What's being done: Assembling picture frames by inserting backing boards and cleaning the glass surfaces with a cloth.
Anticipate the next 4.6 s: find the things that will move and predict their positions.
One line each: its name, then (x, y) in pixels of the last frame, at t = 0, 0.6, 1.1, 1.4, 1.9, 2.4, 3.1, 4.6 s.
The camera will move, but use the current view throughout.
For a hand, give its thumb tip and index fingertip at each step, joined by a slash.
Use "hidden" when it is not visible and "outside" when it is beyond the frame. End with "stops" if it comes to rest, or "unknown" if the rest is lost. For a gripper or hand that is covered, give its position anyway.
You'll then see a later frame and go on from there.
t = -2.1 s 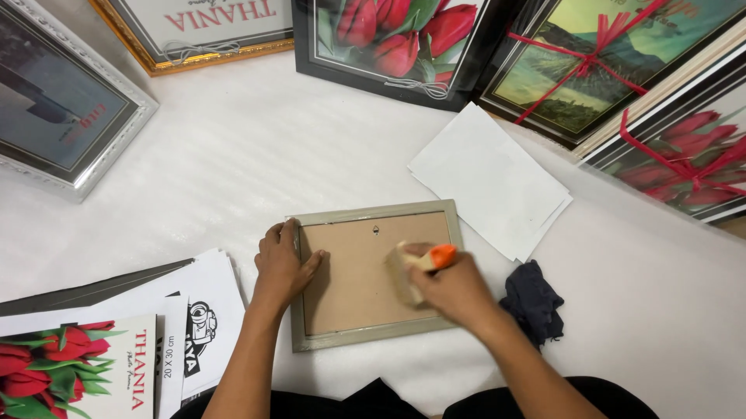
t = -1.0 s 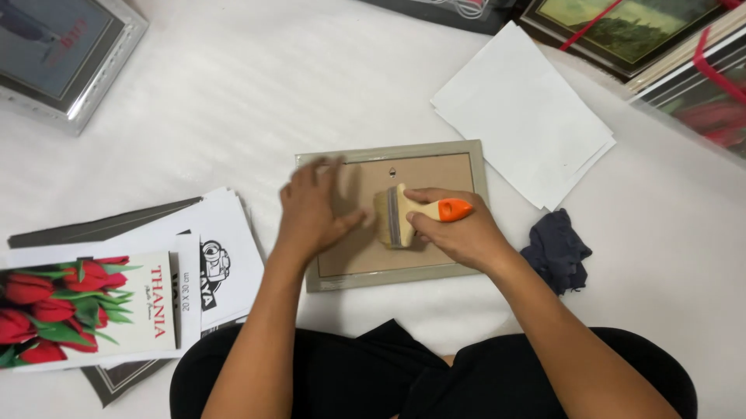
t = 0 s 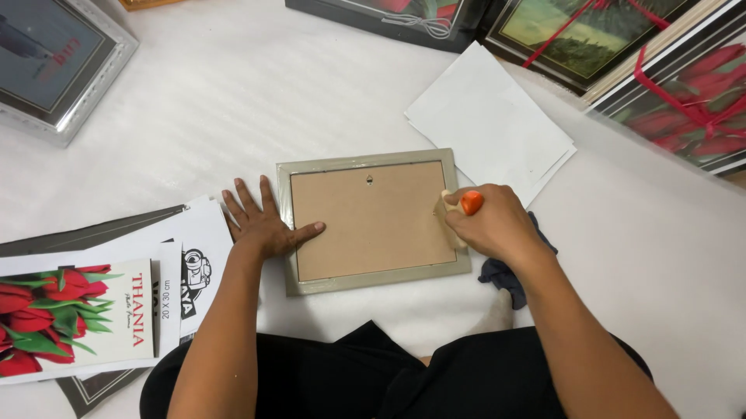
wooden paintbrush with orange tip: (457, 213) (380, 200) (336, 193) (422, 206) (554, 234) (557, 255) stops
left hand: (326, 223)/(263, 179) (328, 228)/(264, 179) (330, 237)/(265, 177) (330, 234)/(266, 176) (331, 234)/(265, 177) (331, 234)/(265, 177) (292, 244)/(298, 234) (322, 273)/(298, 229)
right hand: (453, 222)/(450, 205) (383, 201)/(376, 187) (336, 201)/(328, 182) (428, 214)/(417, 198) (526, 221)/(539, 218) (498, 223)/(499, 199) (467, 218)/(458, 205) (435, 263)/(441, 257)

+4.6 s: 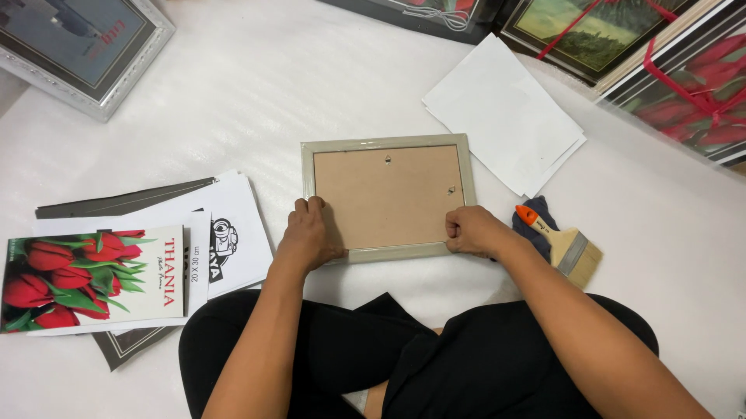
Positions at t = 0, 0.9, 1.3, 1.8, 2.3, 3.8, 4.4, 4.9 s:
white ornate picture frame with city print: (389, 198) (392, 197) (392, 198) (392, 198) (392, 198) (395, 202) (411, 168) (410, 155)
left hand: (342, 251)/(320, 209) (348, 251)/(322, 202) (349, 196)/(335, 155) (347, 197)/(343, 151) (346, 196)/(342, 152) (326, 193)/(304, 198) (330, 187)/(307, 180) (329, 180)/(304, 169)
right hand: (450, 247)/(456, 242) (453, 243)/(456, 244) (440, 193)/(439, 149) (435, 189)/(429, 143) (435, 187)/(428, 145) (481, 210)/(485, 207) (488, 174)/(496, 157) (494, 165)/(500, 147)

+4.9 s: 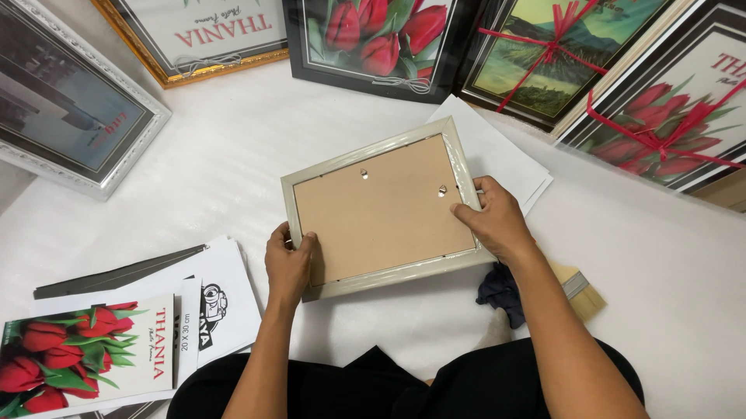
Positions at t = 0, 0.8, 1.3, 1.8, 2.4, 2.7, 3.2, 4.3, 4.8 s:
white ornate picture frame with city print: (385, 208) (395, 198) (398, 200) (414, 202) (396, 193) (307, 197) (302, 213) (361, 189) (366, 194)
dark grey cloth: (502, 291) (502, 291) (502, 291) (502, 291) (502, 291) (502, 291) (502, 291) (359, 243) (360, 247)
left hand: (313, 236)/(291, 228) (338, 239)/(325, 225) (359, 245)/(332, 227) (384, 257)/(361, 234) (464, 220)/(409, 211) (297, 227)/(290, 195) (211, 249)/(216, 229) (314, 250)/(319, 237) (322, 258)/(326, 239)
right hand: (457, 211)/(462, 195) (475, 217)/(476, 165) (472, 222)/(472, 168) (477, 243)/(484, 172) (493, 183)/(438, 180) (496, 187)/(483, 175) (492, 238)/(501, 220) (344, 295)/(334, 253) (342, 294)/(326, 256)

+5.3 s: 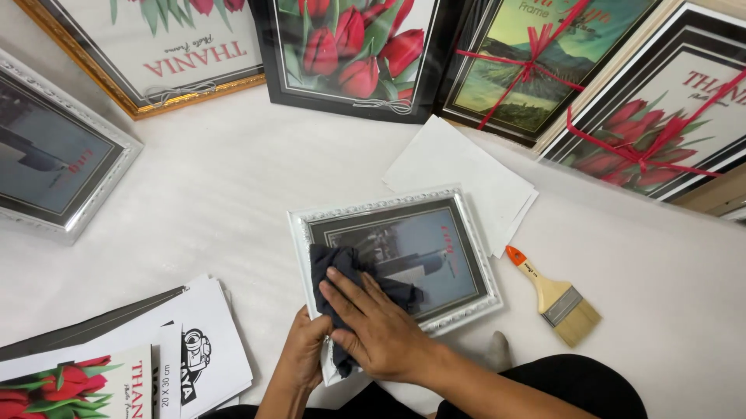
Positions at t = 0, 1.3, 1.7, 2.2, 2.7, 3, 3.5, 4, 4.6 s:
white ornate picture frame with city print: (396, 270) (388, 287) (353, 268) (310, 233) (323, 233) (367, 251) (397, 274) (415, 278) (374, 252)
dark grey cloth: (356, 297) (473, 239) (449, 242) (433, 260) (318, 316) (345, 315) (327, 309) (350, 302) (355, 298)
left hand: (331, 327)/(345, 306) (311, 340)/(320, 319) (282, 329)/(289, 308) (263, 309)/(265, 282) (298, 300)/(299, 288) (326, 310)/(329, 291) (348, 325)/(354, 321) (349, 332)/(362, 317) (320, 313)/(328, 287)
right hand: (334, 333)/(325, 284) (480, 228)/(462, 202) (464, 236)/(442, 212) (445, 245)/(434, 224) (354, 342)/(343, 304) (366, 294)/(356, 268) (352, 318)/(330, 293) (349, 301)/(336, 266) (351, 302)/(338, 269)

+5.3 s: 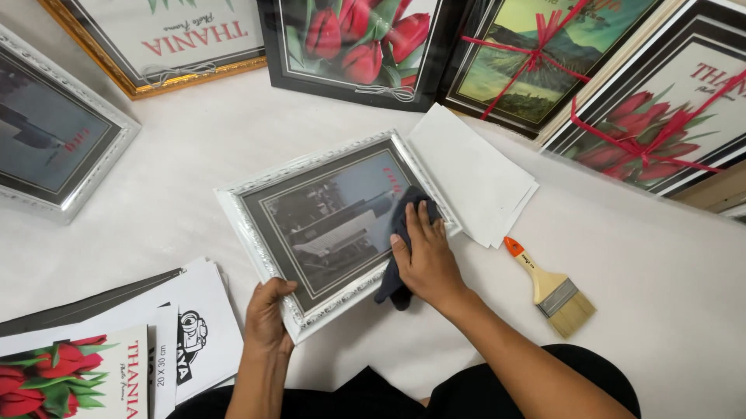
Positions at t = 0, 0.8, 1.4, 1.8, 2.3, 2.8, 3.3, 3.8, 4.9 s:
white ornate picture frame with city print: (338, 226) (322, 227) (361, 243) (388, 261) (424, 275) (365, 241) (351, 245) (421, 277) (365, 249)
dark grey cloth: (407, 242) (323, 314) (456, 233) (462, 214) (412, 244) (430, 241) (433, 233) (375, 277) (406, 250)
left hand: (287, 290)/(289, 271) (292, 290)/(281, 289) (302, 312)/(305, 286) (313, 322)/(322, 298) (350, 332)/(358, 309) (309, 305)/(313, 287) (306, 306)/(312, 283) (354, 322)/(366, 310) (307, 305)/(311, 284)
right hand: (394, 239)/(411, 208) (339, 327)/(310, 317) (457, 210)/(447, 181) (458, 202)/(463, 171) (389, 242)/(395, 200) (408, 226)/(414, 192) (422, 218)/(432, 191) (350, 292)/(341, 247) (383, 247)/(381, 209)

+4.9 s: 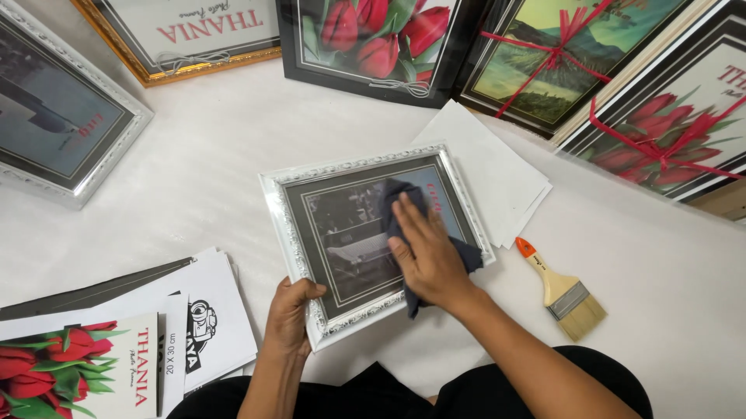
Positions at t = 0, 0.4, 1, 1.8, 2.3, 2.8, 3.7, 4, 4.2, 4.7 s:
white ornate picture frame with city print: (378, 240) (366, 236) (408, 263) (390, 246) (348, 225) (348, 224) (399, 257) (378, 258) (351, 247) (336, 227)
dark grey cloth: (420, 242) (405, 248) (467, 229) (382, 263) (404, 242) (412, 238) (456, 225) (459, 230) (442, 256) (433, 302)
left hand: (318, 294)/(322, 273) (313, 294)/(317, 274) (335, 314)/(336, 287) (328, 298)/(342, 275) (298, 282)/(300, 267) (303, 281)/(308, 262) (329, 303)/(324, 280) (312, 308)/(316, 295) (293, 299)/(289, 289) (229, 291)/(230, 276)
right hand: (396, 239)/(396, 200) (383, 252)/(381, 214) (449, 199)/(465, 166) (357, 289)/(356, 237) (390, 247)/(397, 211) (404, 235)/(410, 208) (440, 202)/(448, 171) (450, 204)/(464, 177) (452, 212)/(460, 199) (475, 186)/(439, 195)

